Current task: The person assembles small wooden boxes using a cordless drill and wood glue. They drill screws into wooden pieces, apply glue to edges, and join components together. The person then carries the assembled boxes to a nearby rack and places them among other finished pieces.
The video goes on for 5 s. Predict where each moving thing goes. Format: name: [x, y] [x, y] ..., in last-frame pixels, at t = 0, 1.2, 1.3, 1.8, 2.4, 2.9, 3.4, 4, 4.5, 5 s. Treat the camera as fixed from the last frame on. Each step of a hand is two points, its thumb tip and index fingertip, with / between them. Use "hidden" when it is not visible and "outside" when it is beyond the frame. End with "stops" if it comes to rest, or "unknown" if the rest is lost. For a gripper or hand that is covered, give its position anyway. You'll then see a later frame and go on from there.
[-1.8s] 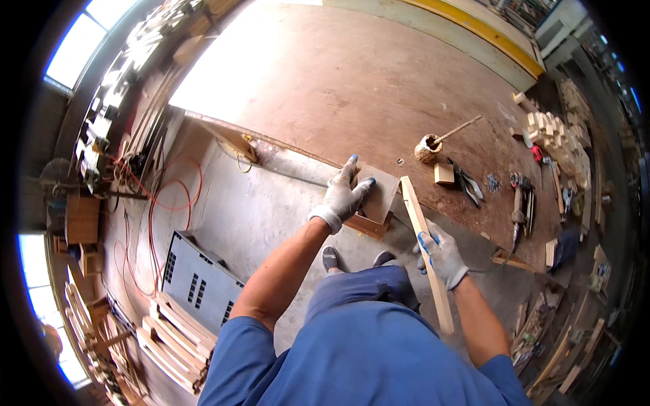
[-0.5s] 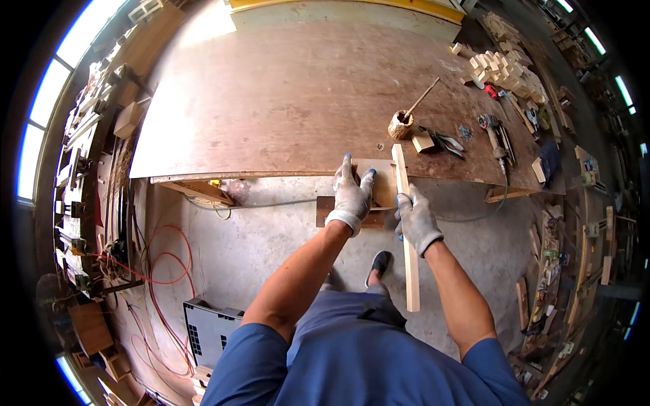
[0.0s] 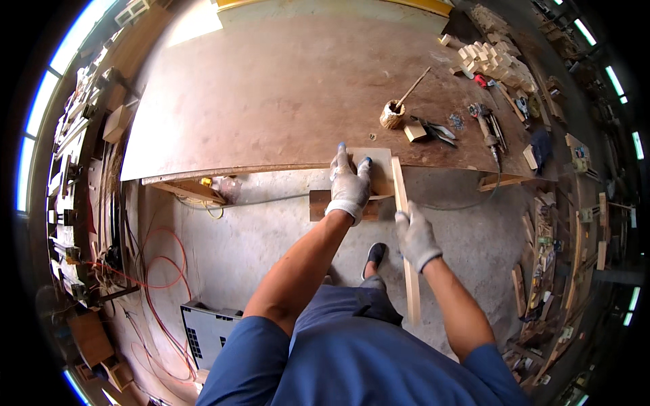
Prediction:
long curved wooden strip: [406, 240] [473, 206] [472, 205] [484, 169] [467, 97] [463, 87] stops
wooden box assembly: [370, 174] [349, 177] [350, 178] [358, 176] [342, 197] [354, 185] stops
left hand: [366, 162]/[341, 146] [340, 183]/[327, 177] [341, 183]/[328, 177] [349, 184]/[334, 178] [333, 201]/[323, 200] [382, 191]/[339, 168] [379, 187]/[336, 163] [385, 190]/[336, 166] [381, 190]/[335, 166] [385, 190]/[345, 168]
right hand: [399, 216]/[404, 208] [454, 194]/[448, 193] [454, 194]/[448, 192] [472, 166]/[471, 162] [461, 98]/[454, 89] [441, 126]/[434, 110] [438, 154]/[430, 137] [435, 150]/[427, 133] [418, 146]/[408, 125] [416, 147]/[403, 124]

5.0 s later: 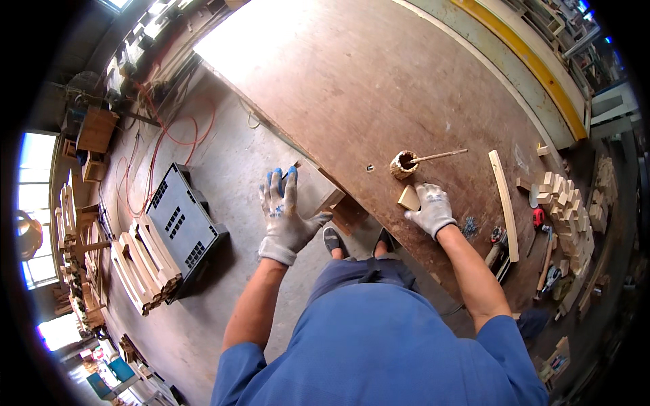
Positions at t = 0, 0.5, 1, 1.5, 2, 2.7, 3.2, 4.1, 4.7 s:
small square wooden block: [409, 198] [412, 198] [404, 204] [381, 195] [384, 188] [386, 183] [392, 183] [387, 180] [384, 175]
long glue applicator stick: [439, 155] [439, 155] [433, 158] [442, 159] [446, 168] [456, 174] [447, 184] [460, 186] [452, 207]
left hand: [324, 217]/[296, 170] [405, 221]/[415, 203] [399, 219]/[406, 194] [373, 199]/[379, 193] [363, 186]/[382, 186] [369, 178]/[388, 177] [374, 177]/[393, 176] [369, 175]/[389, 174] [364, 172]/[385, 168]
right hand: [410, 212]/[420, 183] [415, 170]/[428, 159] [423, 156]/[423, 155] [438, 154]/[435, 155] [452, 161]/[446, 163] [483, 171]/[470, 170] [467, 178]/[457, 178] [479, 184]/[468, 182] [463, 209]/[454, 205]

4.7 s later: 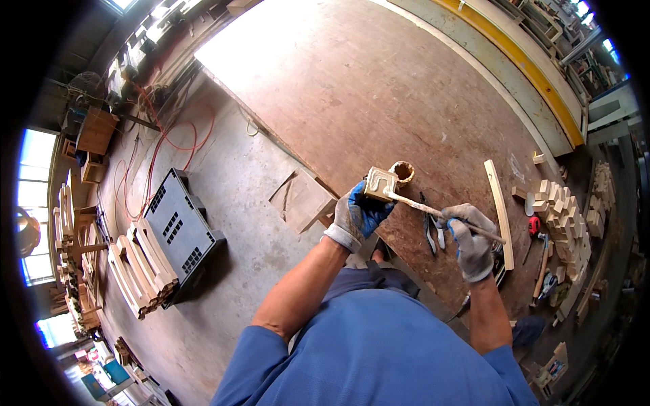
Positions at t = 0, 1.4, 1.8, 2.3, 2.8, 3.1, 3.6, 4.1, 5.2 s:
small square wooden block: [381, 185] [381, 186] [382, 185] [379, 185] [382, 188] [384, 192] [380, 188] [355, 235] [302, 200]
long glue applicator stick: [447, 217] [452, 209] [448, 213] [445, 214] [442, 209] [446, 198] [469, 185] [427, 169] [433, 170]
left hand: [361, 181]/[382, 178] [362, 184]/[382, 181] [361, 182]/[383, 179] [359, 182]/[379, 178] [360, 184]/[380, 182] [364, 187]/[383, 185] [359, 185]/[380, 182] [326, 237]/[347, 216] [308, 213]/[296, 178]
right hand: [457, 218]/[449, 215] [464, 210]/[455, 206] [462, 212]/[453, 207] [457, 213]/[447, 211] [457, 206]/[448, 203] [458, 198]/[450, 193] [482, 188]/[474, 183] [420, 168]/[417, 168] [391, 255]/[409, 228]

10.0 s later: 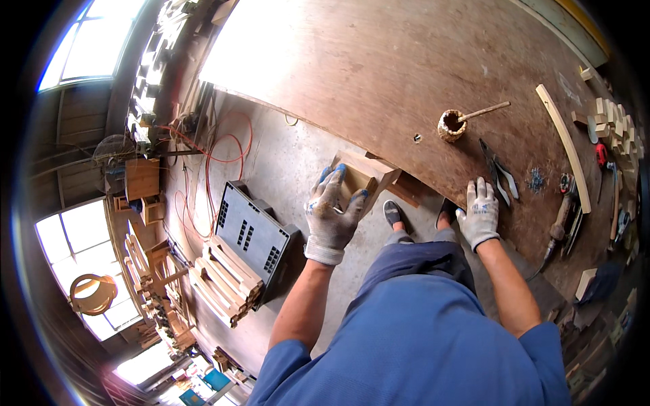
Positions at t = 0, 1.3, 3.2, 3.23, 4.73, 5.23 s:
gray and red pneumatic nail gun: [565, 206] [565, 206] [508, 198] [504, 199] [423, 210] [419, 210]

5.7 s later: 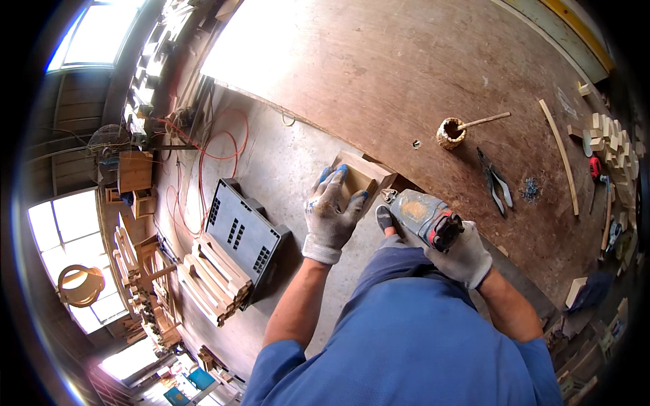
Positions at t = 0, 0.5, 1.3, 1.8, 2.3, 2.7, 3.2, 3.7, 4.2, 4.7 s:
gray and red pneumatic nail gun: [427, 219] [424, 227] [417, 228] [412, 226] [412, 226] [412, 226] [410, 225] [410, 224] [431, 226] [462, 223]
left hand: [361, 195]/[343, 170] [343, 194]/[334, 175] [345, 193]/[354, 171] [342, 205]/[346, 179] [337, 200]/[343, 181] [335, 198]/[344, 180] [337, 198]/[344, 181] [337, 197]/[344, 181] [337, 197]/[345, 181] [367, 211]/[340, 173]
right hand: [425, 248]/[427, 229] [423, 256]/[426, 232] [419, 256]/[422, 231] [416, 252]/[419, 230] [415, 252]/[417, 231] [416, 252]/[418, 231] [413, 251]/[415, 229] [412, 251]/[415, 228] [427, 254]/[429, 236] [459, 251]/[460, 235]

